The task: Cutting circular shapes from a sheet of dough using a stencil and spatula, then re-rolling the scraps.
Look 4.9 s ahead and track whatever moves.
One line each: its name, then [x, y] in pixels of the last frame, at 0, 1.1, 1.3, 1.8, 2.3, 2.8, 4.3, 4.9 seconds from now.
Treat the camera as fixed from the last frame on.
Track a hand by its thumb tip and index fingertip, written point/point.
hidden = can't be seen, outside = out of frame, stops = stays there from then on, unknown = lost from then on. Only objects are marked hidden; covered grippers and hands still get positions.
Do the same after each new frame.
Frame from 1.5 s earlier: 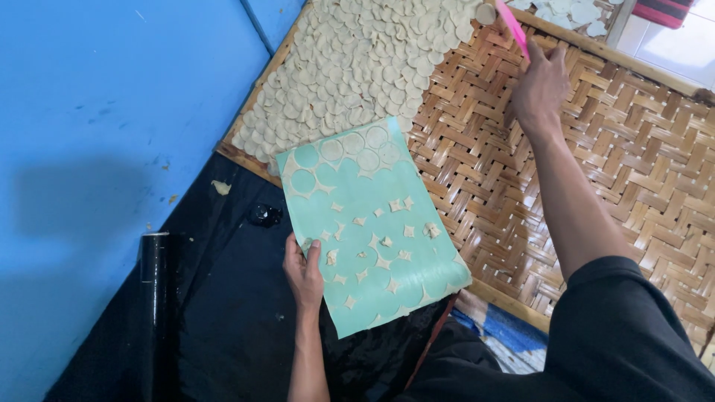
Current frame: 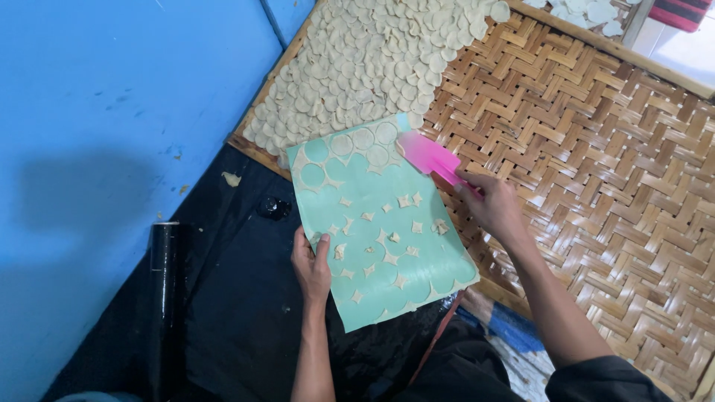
pink plastic spatula: [431, 157] [498, 88] [519, 39] [523, 30] [525, 31] [423, 159] [412, 164] [445, 146]
round dough piece: [406, 143] [468, 72] [497, 17] [497, 14] [500, 10] [500, 10] hidden hidden
round dough piece: [377, 156] [377, 156] [377, 156] [377, 156] [377, 156] [377, 156] [375, 155] [407, 134]
right hand: [458, 186]/[458, 171] [518, 125]/[519, 113] [534, 74]/[540, 60] [536, 59]/[541, 48] [540, 88]/[543, 51] [455, 189]/[453, 173] [445, 196]/[438, 181] [477, 184]/[469, 171]

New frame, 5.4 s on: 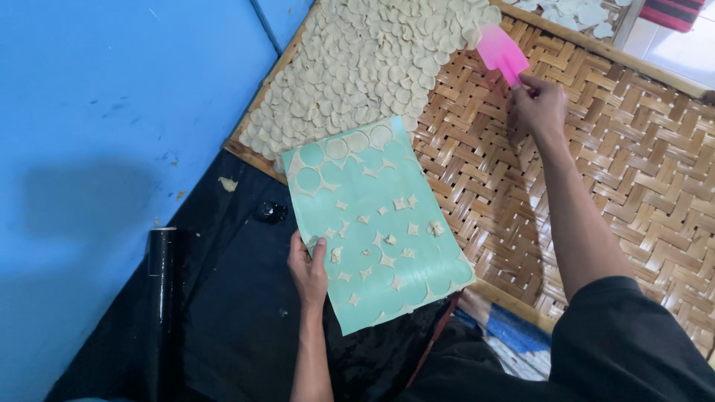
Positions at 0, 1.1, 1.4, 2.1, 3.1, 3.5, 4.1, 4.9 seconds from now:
pink plastic spatula: [503, 54] [419, 137] [423, 146] [413, 145] [385, 215] [397, 200] [400, 198] [428, 170]
round dough piece: [380, 136] [380, 136] [380, 136] [386, 135] [352, 218] [363, 199] [364, 195] [394, 158]
left hand: [321, 238]/[314, 225] [324, 239]/[316, 225] [323, 240]/[315, 225] [325, 239]/[316, 225] [319, 240]/[316, 226] [330, 234]/[304, 223] [367, 220]/[353, 208] [365, 229]/[348, 218]
right hand: [518, 85]/[523, 75] [447, 174]/[448, 154] [447, 180]/[448, 162] [439, 177]/[439, 162] [433, 233]/[420, 221] [438, 223]/[431, 210] [441, 225]/[434, 210] [459, 202]/[452, 193]

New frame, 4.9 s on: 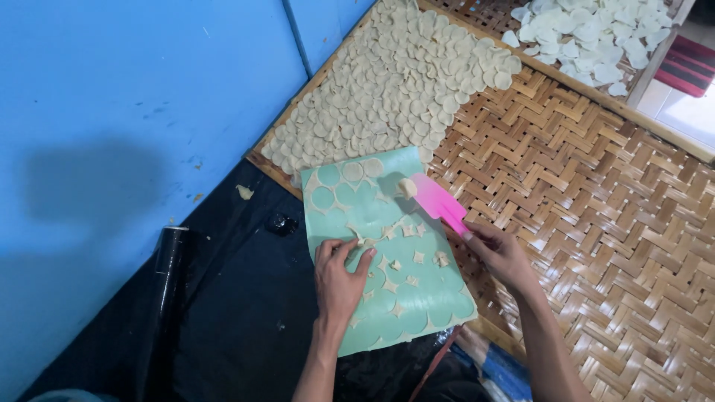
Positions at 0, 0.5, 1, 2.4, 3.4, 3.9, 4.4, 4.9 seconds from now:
pink plastic spatula: [438, 201] [474, 183] [532, 104] [400, 225] [366, 258] [369, 259] [414, 180] [385, 179]
round dough piece: [408, 188] [444, 166] [510, 86] [524, 72] stops
left hand: [373, 254]/[357, 241] [346, 266]/[337, 265] [348, 271]/[341, 258] [368, 284]/[342, 247] [363, 286]/[335, 256] [328, 272]/[307, 257] [318, 263]/[325, 253] [318, 265]/[322, 253]
right hand: [467, 235]/[460, 226] [496, 221]/[494, 210] [540, 138]/[547, 128] [438, 265]/[433, 243] [404, 296]/[396, 272] [404, 294]/[398, 271] [440, 218]/[439, 195] [413, 224]/[407, 196]

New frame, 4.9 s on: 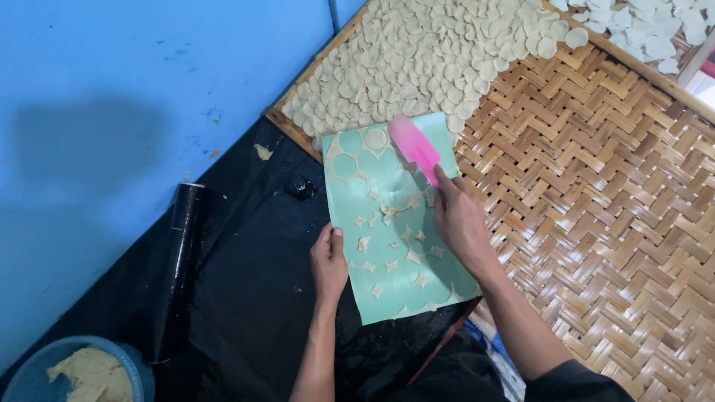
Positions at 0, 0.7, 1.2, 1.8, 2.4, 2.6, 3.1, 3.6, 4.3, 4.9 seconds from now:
pink plastic spatula: [414, 146] [417, 157] [413, 177] [430, 147] [507, 121] [568, 88] [589, 57] [541, 77] [410, 151] [503, 117]
round dough piece: [398, 134] [398, 134] [398, 134] [397, 136] [482, 97] [548, 64] [569, 35] [569, 42] stops
round dough piece: [375, 138] [375, 138] [375, 138] [375, 138] [375, 138] [375, 138] [375, 138] [375, 138] [377, 141] [477, 92]
right hand: [440, 196]/[436, 166] [451, 203]/[443, 177] [459, 215]/[443, 189] [455, 183]/[454, 166] [521, 161]/[527, 150] [569, 123]/[579, 113] [590, 90]/[596, 78] [550, 126]/[556, 107] [437, 186]/[434, 171] [514, 158]/[519, 144]

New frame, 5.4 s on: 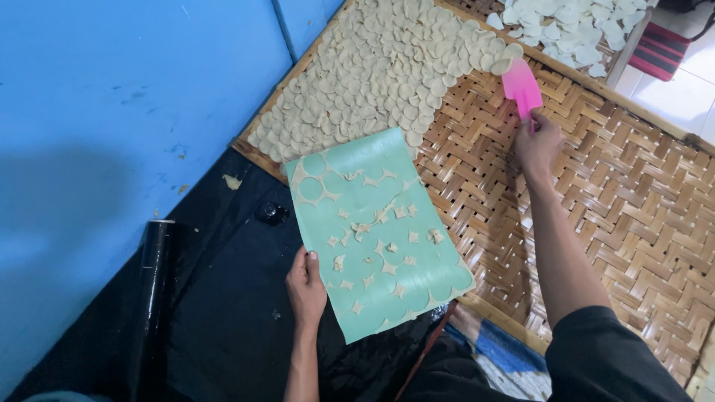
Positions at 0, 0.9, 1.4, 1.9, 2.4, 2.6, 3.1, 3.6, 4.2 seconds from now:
mint green plastic sheet: [375, 234] [344, 260] [302, 312] [250, 313] [246, 310] [246, 310] [241, 309] [242, 297] [248, 303]
pink plastic spatula: [522, 87] [491, 101] [378, 165] [329, 243] [309, 300] [317, 270] [366, 298] [301, 378] [326, 373]
dough scraps: [380, 240] [380, 240] [380, 240] [380, 240] [273, 309] [279, 306] [284, 307] [275, 309] [276, 311]
left hand: [313, 253]/[313, 241] [281, 294]/[287, 277] [241, 350]/[242, 335] [209, 362]/[199, 348] [205, 363]/[201, 348] [204, 363]/[200, 348] [201, 370]/[196, 355] [205, 360]/[199, 347] [209, 360]/[207, 344]
right hand: [526, 116]/[533, 110] [504, 154]/[509, 131] [411, 210]/[410, 187] [375, 258]/[361, 241] [370, 300]/[339, 286] [368, 280]/[349, 260] [418, 304]/[396, 286] [359, 379]/[333, 359] [382, 338]/[344, 341]

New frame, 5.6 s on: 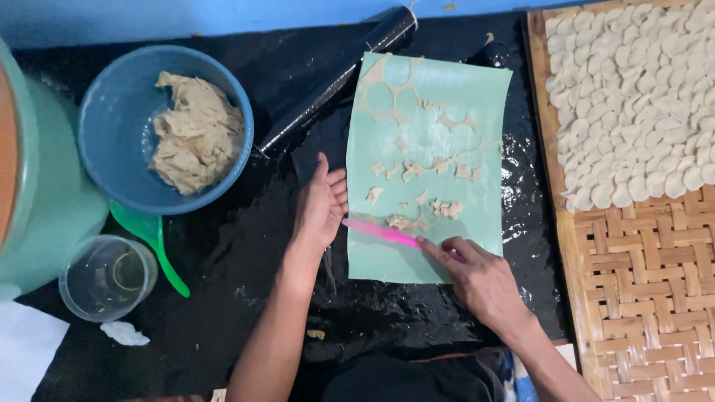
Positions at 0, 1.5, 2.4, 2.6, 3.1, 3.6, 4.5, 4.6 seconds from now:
mint green plastic sheet: [426, 173] [425, 193] [422, 193] [423, 195] [428, 205] [428, 211] [427, 196] [425, 193]
pink plastic spatula: [383, 233] [460, 183] [501, 120] [428, 153] [432, 102] [429, 104] [467, 165] [440, 183]
dough scraps: [422, 192] [420, 199] [417, 195] [415, 198] [418, 207] [423, 215] [429, 207] [425, 209]
left hand: [319, 157]/[354, 168] [350, 197]/[354, 184] [349, 194]/[354, 180] [349, 196]/[354, 182] [355, 198]/[344, 158] [360, 202]/[353, 162] [356, 190]/[342, 166] [355, 187]/[339, 163]
right hand: [453, 271]/[417, 237] [508, 232]/[506, 200] [520, 167]/[527, 149] [474, 182]/[471, 161] [470, 138]/[468, 118] [473, 137]/[467, 117] [512, 201]/[508, 182] [494, 209]/[486, 189]

